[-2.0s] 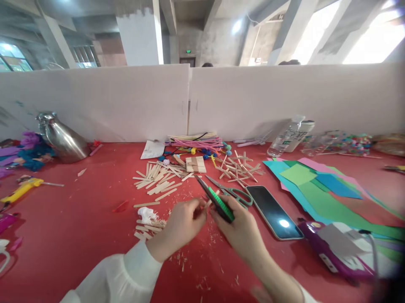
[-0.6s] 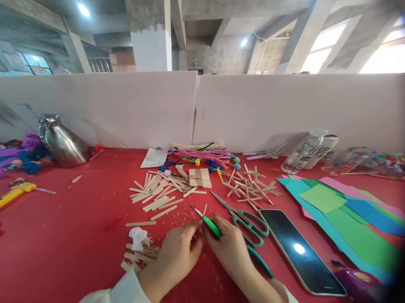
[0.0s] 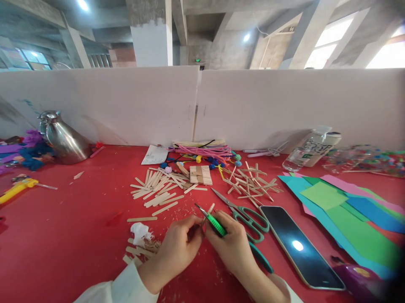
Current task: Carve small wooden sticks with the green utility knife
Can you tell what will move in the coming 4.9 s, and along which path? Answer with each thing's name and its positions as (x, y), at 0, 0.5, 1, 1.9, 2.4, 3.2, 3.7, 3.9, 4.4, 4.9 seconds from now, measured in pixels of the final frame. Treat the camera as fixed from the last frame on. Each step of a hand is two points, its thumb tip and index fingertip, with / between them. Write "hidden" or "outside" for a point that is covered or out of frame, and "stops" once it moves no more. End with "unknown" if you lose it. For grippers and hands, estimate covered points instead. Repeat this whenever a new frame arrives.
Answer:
green utility knife: (213, 222) (226, 212) (215, 218) (214, 225) (213, 225) (212, 228) (212, 227) (212, 229) (215, 224) (211, 227)
notched wooden craft stick: (206, 215) (204, 220) (194, 209) (186, 200) (187, 201) (188, 202) (188, 203) (189, 203) (183, 195) (186, 202)
left hand: (201, 229)/(207, 229) (202, 225)/(202, 229) (198, 216)/(200, 227) (183, 208)/(187, 219) (182, 209)/(187, 217) (182, 210)/(181, 224) (182, 209)/(186, 221) (182, 210)/(187, 215) (180, 203)/(183, 217) (179, 206)/(185, 203)
right hand: (209, 225)/(211, 234) (211, 212)/(215, 220) (201, 222)/(206, 235) (209, 232)/(209, 230) (209, 230)/(208, 230) (207, 230)/(209, 242) (207, 231)/(207, 233) (207, 231)/(207, 238) (210, 230)/(209, 226) (212, 232)/(206, 221)

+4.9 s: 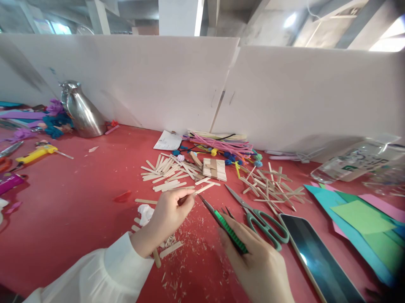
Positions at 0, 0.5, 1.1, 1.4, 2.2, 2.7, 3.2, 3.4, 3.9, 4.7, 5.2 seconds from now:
green utility knife: (224, 224) (231, 221) (247, 213) (250, 213) (233, 219) (226, 221) (224, 226) (221, 225) (221, 228) (218, 225) (217, 224)
notched wooden craft stick: (199, 192) (198, 190) (217, 221) (216, 223) (205, 211) (195, 193) stops
left hand: (192, 196)/(197, 194) (193, 197)/(196, 196) (212, 218)/(209, 231) (212, 224)/(208, 229) (206, 203)/(203, 212) (189, 189)/(185, 200) (188, 191)/(186, 202) (189, 192)/(187, 203) (190, 192)/(189, 203) (189, 192)/(186, 204) (190, 192)/(189, 201)
right hand: (226, 229)/(219, 216) (230, 225)/(226, 216) (232, 213)/(236, 224) (233, 217)/(233, 217) (219, 223)/(221, 224) (223, 225)/(218, 217) (224, 227)/(215, 214) (227, 227)/(217, 214) (226, 230)/(218, 216) (227, 231)/(217, 214) (225, 235)/(217, 214)

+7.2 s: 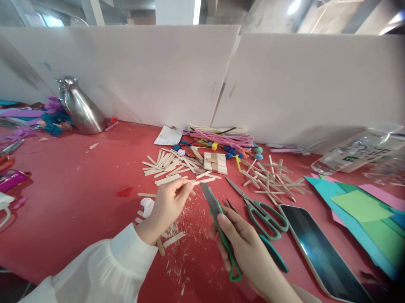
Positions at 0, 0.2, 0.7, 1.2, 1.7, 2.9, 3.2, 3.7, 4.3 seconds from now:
green utility knife: (220, 222) (221, 227) (221, 213) (222, 217) (222, 214) (219, 215) (224, 213) (241, 203) (224, 211)
notched wooden craft stick: (199, 182) (200, 184) (202, 182) (198, 175) (201, 179) (196, 188) (198, 186) (213, 206) (199, 180)
left hand: (193, 183)/(194, 193) (193, 185)/(196, 189) (197, 187)/(198, 199) (190, 183)/(194, 189) (194, 185)/(197, 192) (190, 191)/(192, 202) (193, 190)/(193, 201) (205, 207)/(210, 208) (193, 186)/(193, 191)
right hand: (216, 213)/(214, 224) (216, 214)/(214, 229) (218, 218)/(215, 218) (217, 216)/(216, 228) (217, 217)/(213, 218) (224, 220)/(219, 207) (227, 217)/(222, 206) (227, 205)/(231, 210) (221, 217)/(217, 206)

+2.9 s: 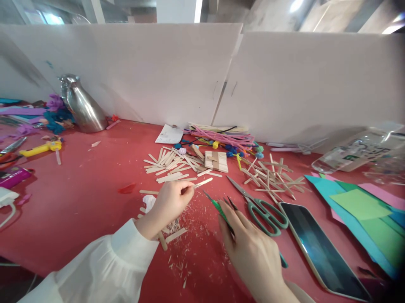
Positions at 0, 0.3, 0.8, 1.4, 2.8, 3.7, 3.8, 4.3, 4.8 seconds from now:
green utility knife: (220, 211) (225, 210) (242, 200) (225, 208) (222, 217) (222, 221) (224, 211) (221, 213) (232, 206)
notched wooden craft stick: (197, 185) (199, 183) (214, 203) (200, 178) (199, 181) (201, 185) (199, 183) stops
left hand: (192, 188)/(193, 199) (194, 187)/(194, 198) (206, 204)/(211, 205) (194, 183)/(194, 188) (194, 186)/(192, 195) stops
right hand: (225, 216)/(220, 203) (228, 214)/(223, 203) (228, 201)/(232, 206) (222, 213)/(217, 203) (217, 212)/(213, 214) (217, 214)/(213, 217) (219, 215)/(214, 210) (224, 218)/(216, 203) (227, 210)/(224, 207)

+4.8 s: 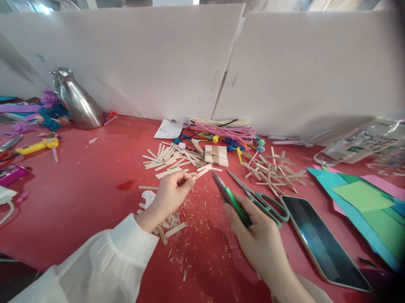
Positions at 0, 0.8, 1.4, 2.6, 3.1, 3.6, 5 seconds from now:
green utility knife: (232, 200) (226, 203) (251, 194) (221, 203) (219, 204) (223, 204) (225, 216)
notched wooden craft stick: (198, 175) (209, 192) (215, 198) (200, 176) (200, 177) (199, 173) (204, 172)
left hand: (195, 181)/(193, 190) (213, 202)/(209, 206) (205, 198)/(201, 208) (194, 181)/(199, 182) stops
right hand: (227, 205)/(224, 201) (212, 205)/(217, 208) (232, 197)/(237, 200) (229, 210)/(221, 190) (228, 210)/(220, 191) (228, 209)/(221, 193) (218, 205)/(220, 213)

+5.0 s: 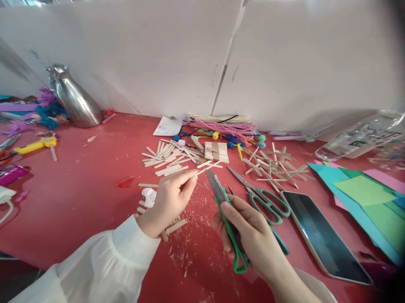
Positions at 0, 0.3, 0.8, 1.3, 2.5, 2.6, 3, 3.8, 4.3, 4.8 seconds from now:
green utility knife: (226, 213) (230, 221) (231, 221) (228, 205) (253, 189) (247, 190) (226, 201) (249, 192) stops
notched wooden craft stick: (204, 169) (205, 173) (205, 173) (202, 169) (210, 184) (211, 191) (207, 186) (220, 196) (220, 201) (221, 202)
left hand: (195, 177)/(200, 177) (196, 180)/(204, 175) (196, 178)/(201, 182) (193, 176)/(196, 181) (199, 184)/(195, 194) (202, 191)/(198, 198) (209, 189)/(207, 200) (217, 203)/(212, 216) (219, 208)/(213, 221) (221, 208)/(213, 222)
right hand: (219, 202)/(220, 210) (219, 204)/(220, 215) (219, 204)/(223, 221) (228, 206)/(223, 192) (236, 193)/(236, 190) (232, 192)/(233, 196) (215, 205)/(220, 214) (227, 199)/(229, 197) (222, 203)/(226, 200) (225, 200)/(232, 199)

